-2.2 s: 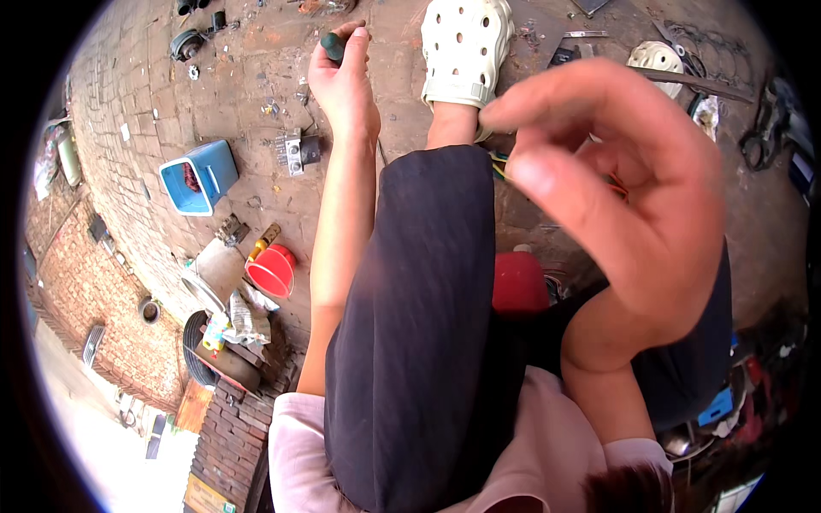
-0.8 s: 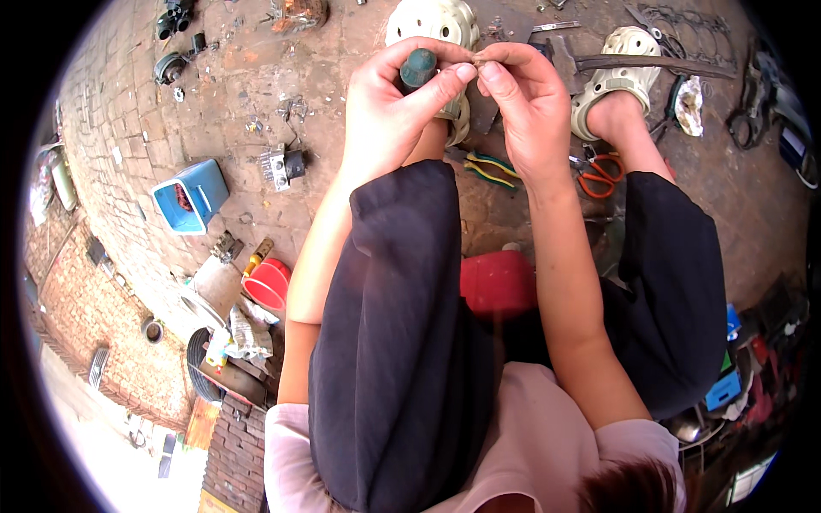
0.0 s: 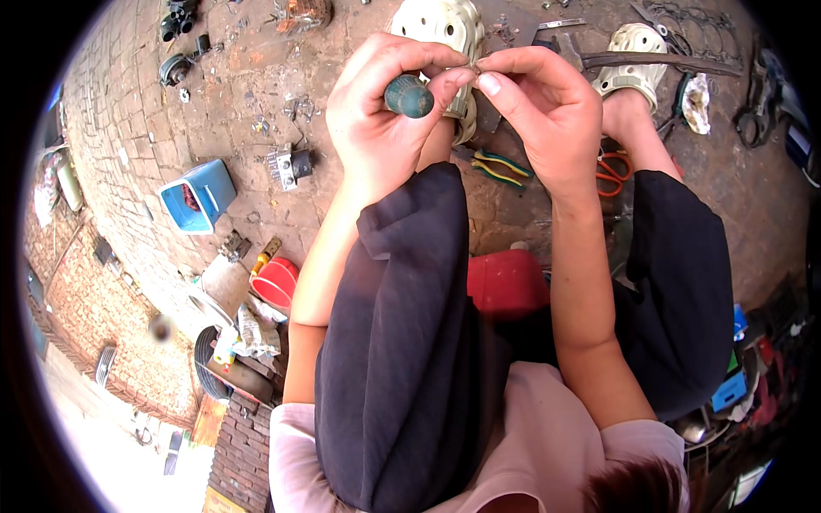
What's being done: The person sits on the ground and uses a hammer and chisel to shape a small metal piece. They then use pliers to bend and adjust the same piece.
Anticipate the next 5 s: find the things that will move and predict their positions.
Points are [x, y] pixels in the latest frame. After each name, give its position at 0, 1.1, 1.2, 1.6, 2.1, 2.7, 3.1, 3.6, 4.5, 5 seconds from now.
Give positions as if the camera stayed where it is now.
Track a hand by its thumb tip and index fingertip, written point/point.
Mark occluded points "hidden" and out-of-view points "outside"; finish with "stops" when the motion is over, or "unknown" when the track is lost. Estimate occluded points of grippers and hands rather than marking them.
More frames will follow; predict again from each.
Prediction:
green-handled chisel: [408, 96] [378, 70] [372, 73] [420, 80] [420, 90] [449, 71] [447, 79] [456, 74] [472, 66] [467, 48]
small metal piece: [472, 68] [506, 65] [503, 67] [482, 57] [477, 58] [472, 59] hidden hidden hidden hidden
left hand: [463, 78]/[449, 57] [428, 44]/[433, 39] [418, 47]/[421, 37] [464, 75]/[461, 56] [454, 87]/[454, 70] [468, 75]/[477, 60] [462, 85]/[474, 71] [440, 180]/[457, 172] [482, 76]/[493, 59] [472, 60]/[478, 41]
right hand: [485, 79]/[482, 63] [507, 71]/[511, 62] [506, 75]/[510, 66] [486, 65]/[489, 56] [484, 63]/[485, 58] [475, 63]/[481, 63] [474, 59]/[480, 59] [479, 57]/[485, 54] [486, 60]/[491, 59] [492, 66]/[498, 63]

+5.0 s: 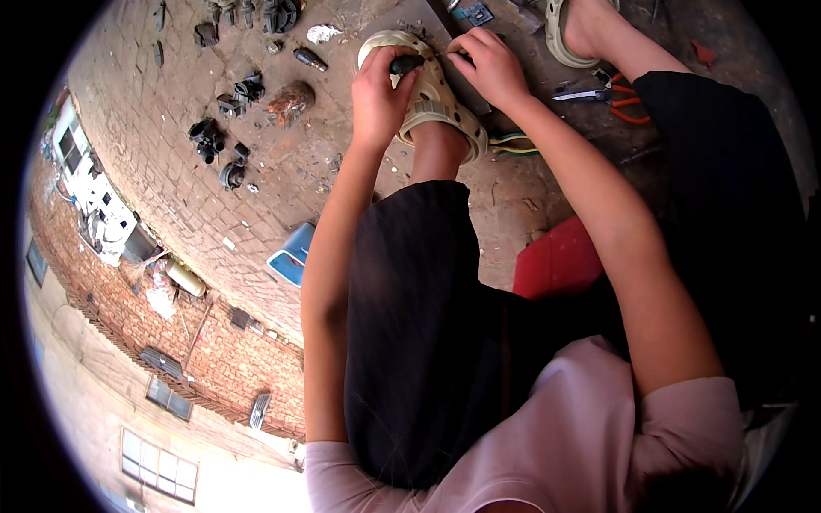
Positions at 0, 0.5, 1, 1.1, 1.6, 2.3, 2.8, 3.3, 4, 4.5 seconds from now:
hammer with dark wooden handle: [526, 13] [526, 13] [526, 13] [526, 13] [526, 13] [521, 9] [489, 6] [517, 6] [517, 5] [512, 20]
left hand: [418, 70]/[408, 53] [417, 72]/[406, 57] [421, 67]/[412, 53] [421, 67]/[413, 53] [419, 76]/[417, 63] [419, 77]/[419, 64] [427, 76]/[429, 67] [426, 73]/[425, 62] [419, 77]/[414, 65] [423, 73]/[418, 60]
right hand: [452, 56]/[456, 50] [444, 58]/[447, 49] [442, 56]/[444, 48] [442, 57]/[444, 49] [444, 51]/[445, 45] outside [523, 19]/[529, 14] [533, 16]/[543, 11] [529, 7]/[545, 3] outside

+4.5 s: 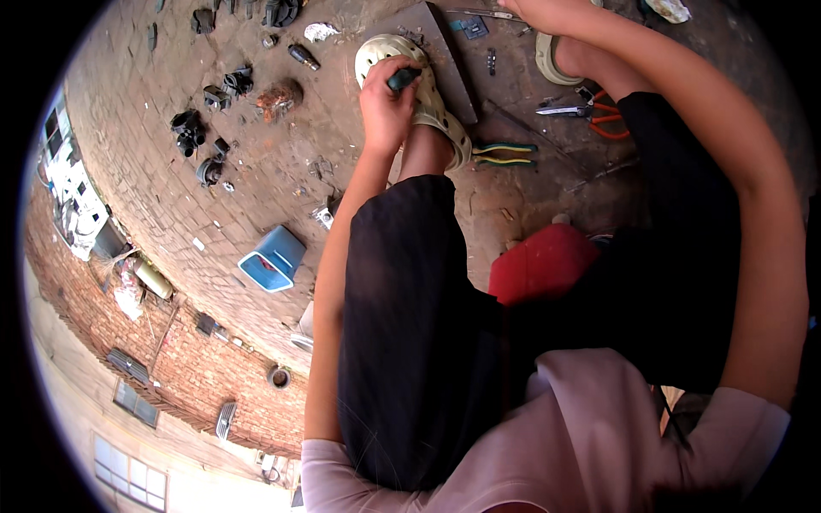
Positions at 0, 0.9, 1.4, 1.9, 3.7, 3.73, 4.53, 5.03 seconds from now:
green-handled chisel: [403, 78] [408, 75] [411, 73] [399, 69] [417, 70] [416, 67] [404, 72] [405, 67]
hammer with dark wooden handle: [510, 33] [498, 76] [506, 113] [505, 105] [481, 93] [476, 84] [525, 120] [505, 103]
left hand: [416, 78]/[413, 65] [428, 82]/[432, 62] [429, 73]/[422, 60] [417, 71]/[405, 59] [422, 76]/[422, 60] [423, 79]/[424, 61] [420, 73]/[410, 61] [418, 72]/[409, 60]
right hand: [502, 9]/[531, 9] [508, 94]/[539, 62] [517, 134]/[550, 99] [517, 126]/[552, 99] [509, 106]/[542, 75] [507, 99]/[542, 69] [524, 146]/[555, 108] [519, 124]/[542, 94]

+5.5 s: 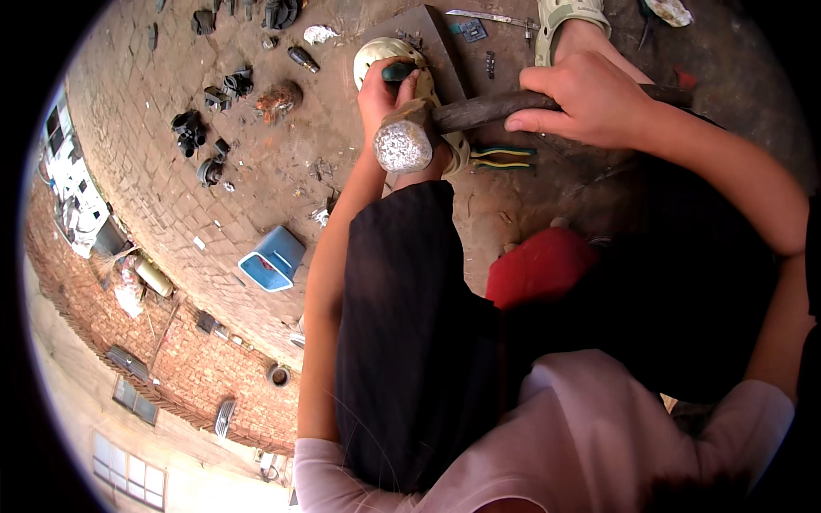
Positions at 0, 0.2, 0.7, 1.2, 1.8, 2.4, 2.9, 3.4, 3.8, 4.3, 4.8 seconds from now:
green-handled chisel: [398, 72] [396, 74] [410, 72] [417, 70] [384, 59] [335, 72] [337, 77] [340, 75] [344, 73] [357, 76] [360, 82]
hammer with dark wooden handle: [498, 106] [501, 66] [548, 70] [509, 78] stops
small metal piece: hidden hidden hidden hidden [442, 44] [412, 45] [412, 43] [409, 47] [402, 53] [409, 64] [408, 74]
left hand: [417, 72]/[404, 64] [416, 74]/[403, 66] [425, 76]/[414, 65] [429, 76]/[418, 64] [433, 56]/[439, 51] [387, 58]/[398, 42] [388, 53]/[404, 44] [389, 58]/[399, 49] [384, 56]/[396, 54] [394, 61]/[406, 74] [395, 65]/[402, 73]
right hand: [517, 126]/[546, 96] [533, 89]/[561, 63] [527, 50]/[537, 31] [493, 3]/outside [451, 44]/[454, 33] outside [432, 52]/[427, 31] [421, 65]/[426, 51] [416, 65]/[403, 40] [420, 72]/[407, 53] [422, 74]/[418, 57]

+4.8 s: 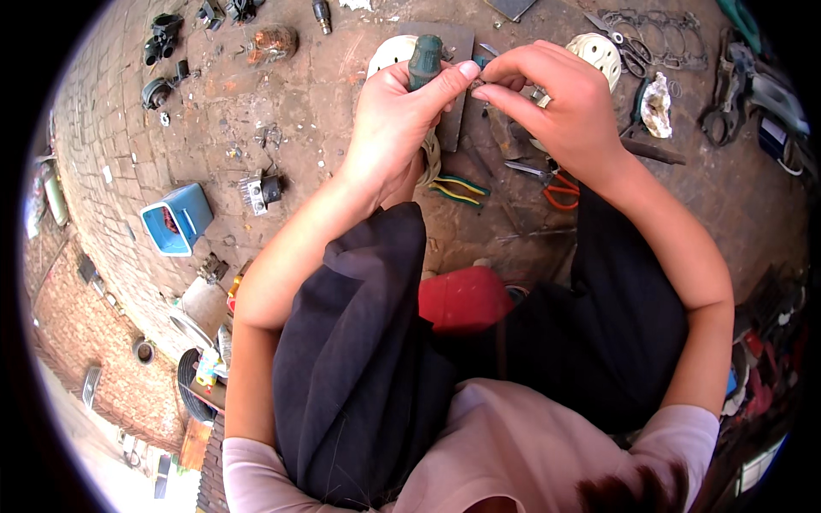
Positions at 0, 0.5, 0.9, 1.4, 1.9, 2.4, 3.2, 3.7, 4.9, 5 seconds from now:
green-handled chisel: [425, 64] [419, 65] [420, 61] [372, 66] [379, 63] [384, 67] [417, 81] [420, 84] [421, 73] [422, 75]
hammer with dark wooden handle: [544, 136] [544, 136] [544, 136] [544, 136] [544, 136] [544, 136] [544, 136] [578, 147] [571, 140] [570, 142]
left hand: [472, 70]/[465, 79] [472, 74]/[468, 74] [470, 80]/[468, 73] [400, 62]/[404, 68] [414, 66]/[409, 59] [418, 72]/[414, 67] [431, 85]/[428, 69] [431, 89]/[429, 73] [433, 81]/[430, 66] [433, 82]/[431, 67]
right hand: [490, 92]/[497, 76] [490, 85]/[488, 64] [487, 79]/[486, 60] [457, 83]/[461, 73] [450, 79]/[455, 70] [447, 74]/[452, 65] [560, 108]/[568, 90] [558, 144]/[568, 131] [547, 145]/[544, 138] [545, 145]/[544, 137]

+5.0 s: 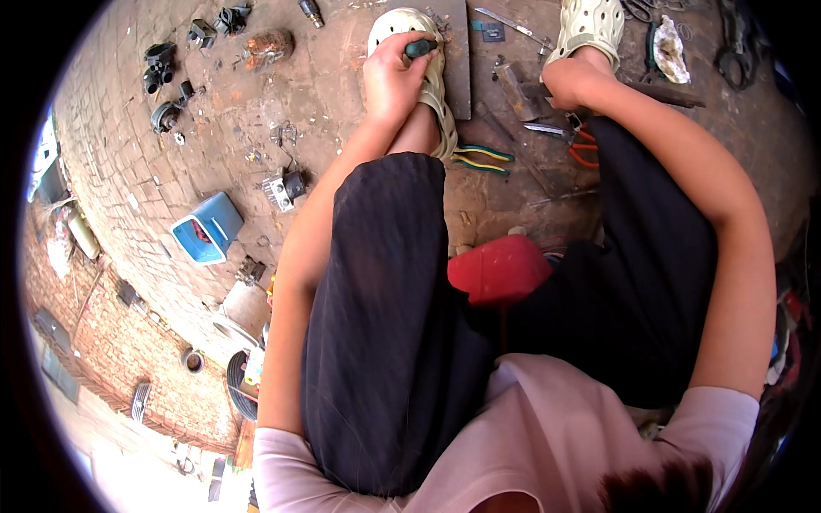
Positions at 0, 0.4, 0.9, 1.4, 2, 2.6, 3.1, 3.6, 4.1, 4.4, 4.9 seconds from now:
green-handled chisel: [419, 47] [410, 48] [417, 47] [430, 38] [433, 35] [411, 32] [426, 18] [439, 15] [428, 31] [427, 24] [428, 23]
hammer with dark wooden handle: [581, 88] [593, 89] [599, 93] [599, 93] [617, 77] [645, 54] [617, 34] [608, 32] [609, 20] outside outside
left hand: [432, 53]/[427, 38] [428, 51]/[420, 35] [433, 51]/[425, 35] [439, 46]/[433, 29] [443, 45]/[436, 27] [423, 43]/[415, 22] [435, 30]/[425, 9] [437, 28]/[429, 19] [445, 36]/[434, 27] stops
right hand: [562, 102]/[560, 94] [537, 98]/[565, 95] [532, 99]/[558, 93] [526, 99]/[558, 105] [564, 75]/[586, 66] [517, 40]/[553, 29] [530, 17]/[555, 24] [526, 16]/[552, 25] [504, 7]/[540, 16] outside/[536, 5] [489, 4]/[526, 11]

